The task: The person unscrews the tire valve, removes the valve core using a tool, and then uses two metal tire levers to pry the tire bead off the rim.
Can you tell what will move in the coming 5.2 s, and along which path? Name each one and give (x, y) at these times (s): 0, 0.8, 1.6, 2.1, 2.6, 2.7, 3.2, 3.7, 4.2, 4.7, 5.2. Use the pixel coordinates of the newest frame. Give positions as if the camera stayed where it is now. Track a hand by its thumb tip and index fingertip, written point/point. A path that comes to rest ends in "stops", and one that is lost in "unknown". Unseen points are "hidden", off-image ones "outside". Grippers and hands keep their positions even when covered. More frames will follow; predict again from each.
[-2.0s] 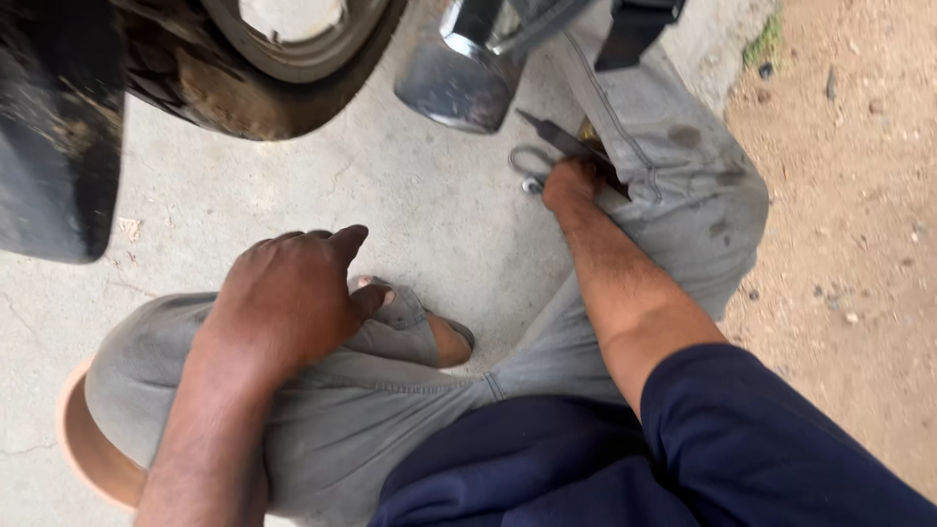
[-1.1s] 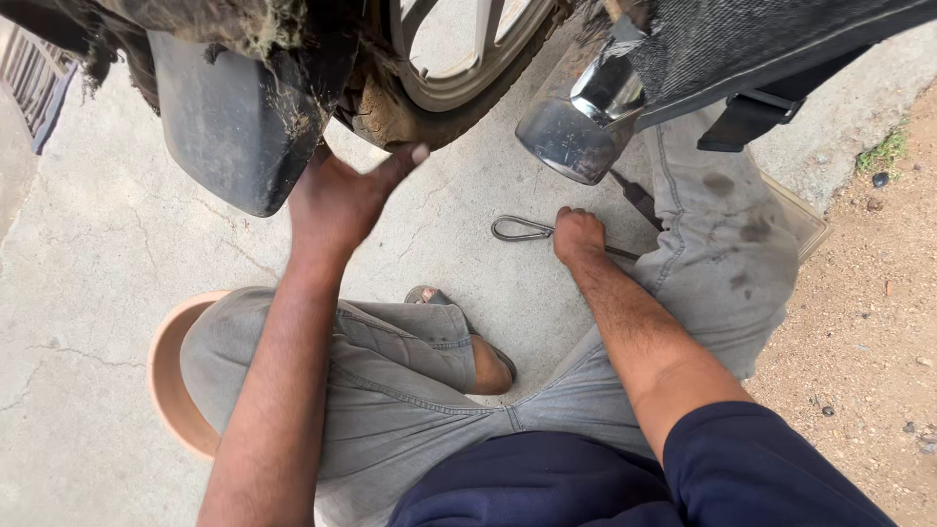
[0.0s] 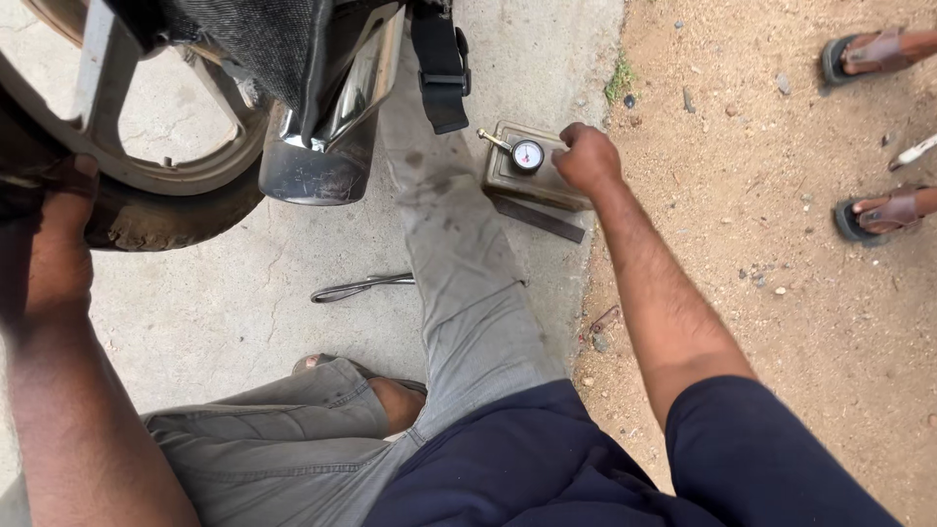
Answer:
tan plastic toolbox with hinged lid: (537, 168) (551, 169) (555, 204) (551, 196) (563, 190) (563, 190) (563, 190) (567, 190) (562, 192) (568, 193) (571, 192)
dark metal chisel: hidden hidden hidden (548, 196) (548, 196) (548, 196) (556, 188) (565, 179) (604, 154) (604, 178) (604, 178)
left hand: (85, 168)/(61, 148) (80, 170)/(88, 156) (80, 179)/(92, 160) unknown
right hand: (546, 150)/(556, 133) (555, 222)/(577, 196) (569, 208)/(544, 229) (609, 170)/(606, 171) (556, 247)/(558, 230) (546, 244)/(547, 233) (538, 204)/(544, 196) (566, 187)/(568, 181) (597, 163)/(602, 154) (577, 215)/(575, 216) (574, 215)/(575, 212)

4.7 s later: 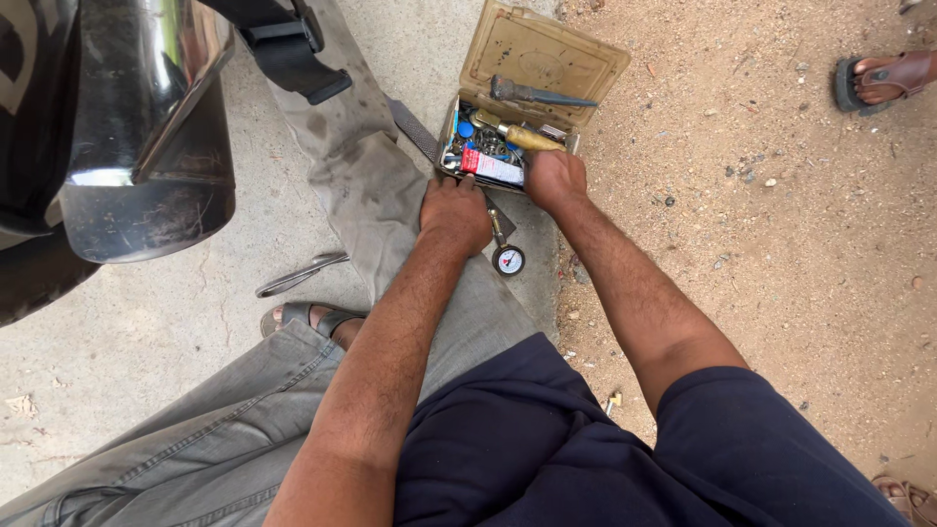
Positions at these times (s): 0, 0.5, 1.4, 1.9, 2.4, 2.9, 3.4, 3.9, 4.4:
tan plastic toolbox with hinged lid: (509, 143) (510, 143) (494, 192) stops
small metal valve core tool: hidden hidden (405, 282) (348, 371) (340, 387) (327, 400) (330, 376) (194, 392) (102, 194)
left hand: (477, 214)/(471, 192) (479, 216)/(474, 193) (406, 311)/(390, 275) (349, 404)/(338, 376) (319, 422)/(318, 407) (324, 421)/(328, 383) (324, 402)/(326, 373) (164, 418)/(191, 407) (181, 377)/(137, 360)
right hand: (530, 164)/(530, 164) (528, 164)/(530, 159) (435, 275)/(420, 268) (390, 355)/(373, 341) (383, 368)/(368, 352) (359, 406)/(347, 392) (355, 375)/(348, 370) (214, 370)/(208, 368) (95, 191)/(100, 194)

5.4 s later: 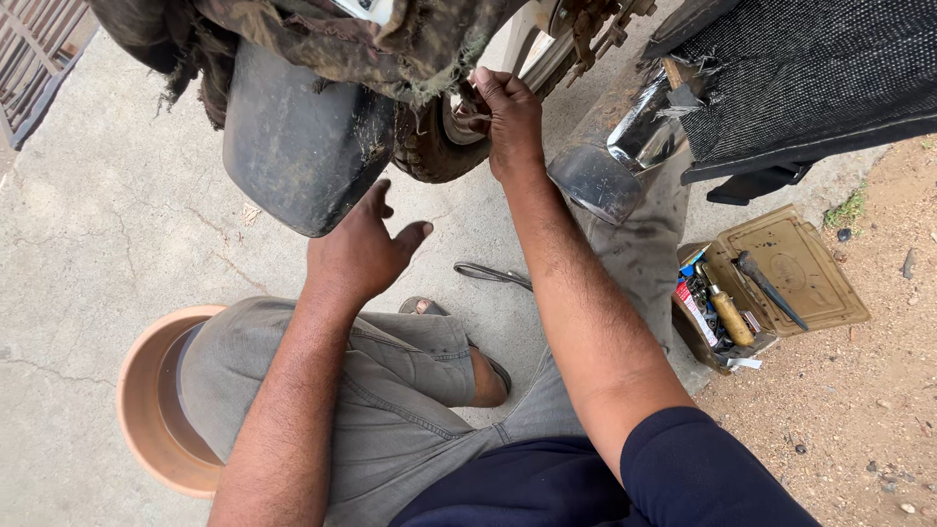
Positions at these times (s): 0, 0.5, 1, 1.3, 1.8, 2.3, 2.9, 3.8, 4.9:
left hand: (430, 230)/(384, 182) (423, 190)/(382, 151) (421, 189)/(383, 152) (421, 186)/(379, 155) (424, 190)/(376, 154) (446, 193)/(379, 136) (448, 197)/(381, 139) (448, 196)/(378, 139) (449, 197)/(372, 138)
right hand: (483, 71)/(477, 82) (478, 74)/(485, 89) (469, 80)/(471, 86) (471, 81)/(464, 89) (465, 87)/(478, 61) (462, 79)/(469, 61) (464, 75)/(464, 67) (477, 95)/(467, 63) (467, 88)/(469, 67)

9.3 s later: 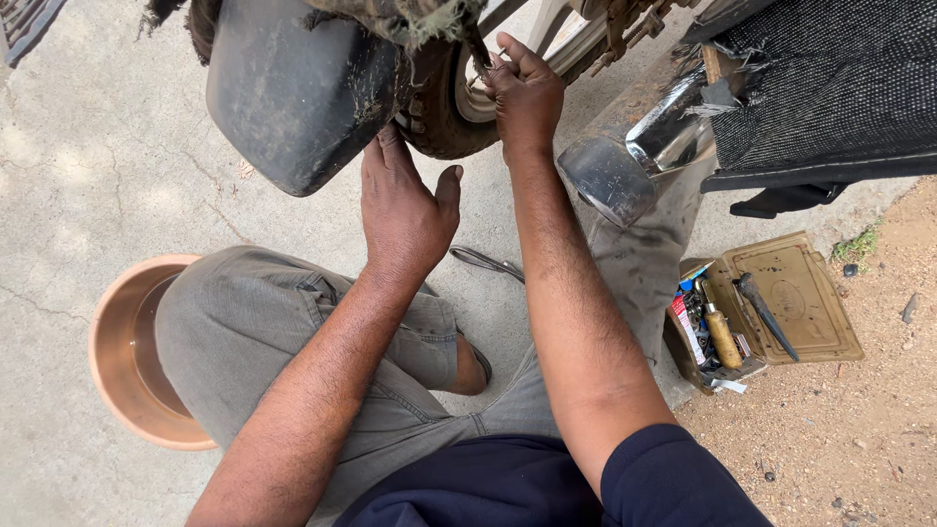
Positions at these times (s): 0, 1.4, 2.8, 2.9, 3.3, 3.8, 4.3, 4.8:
right hand: (491, 62)/(499, 36) (497, 37)/(496, 49) (497, 37)/(493, 47) (495, 39)/(496, 49) (509, 39)/(497, 40) stops

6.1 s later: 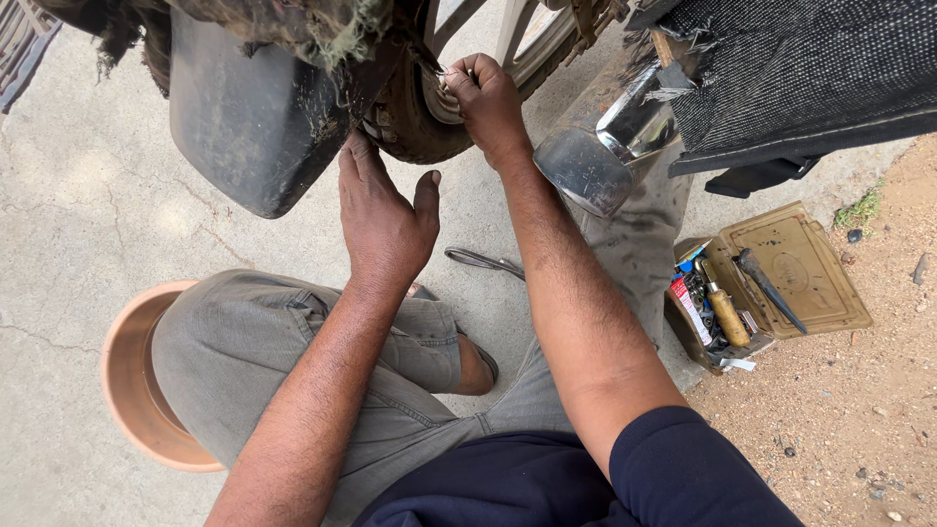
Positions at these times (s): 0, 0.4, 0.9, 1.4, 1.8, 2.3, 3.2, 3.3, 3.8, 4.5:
loop-handled metal tire lever: (505, 265) (505, 265) (505, 265) (505, 265) (505, 265) (505, 265) (521, 270) (516, 266) (489, 246) (449, 213)
metal tire lever with socket end: hidden hidden (566, 303) (566, 303) (566, 303) (566, 303) (566, 303) (566, 303) (549, 309) (547, 286)
small metal valve core tool: (445, 79) (478, 112) (529, 206) (566, 210) (596, 214) (632, 218) stops
left hand: (433, 178)/(361, 121) (433, 176)/(354, 122) (444, 161)/(332, 118) (451, 157)/(350, 119) (455, 176)/(367, 149) (498, 232)/(440, 221) (498, 242)/(492, 268) (487, 243)/(492, 259) (467, 213)/(461, 219) (414, 193)/(430, 199)
right hand: (449, 74)/(449, 79) (489, 93)/(484, 99) (527, 203)/(528, 203) (613, 205)/(615, 204) (625, 203)/(625, 204) (638, 214)/(664, 208) (587, 232)/(591, 228) (538, 278)/(550, 255) (503, 278)/(512, 276) (544, 293)/(542, 289)

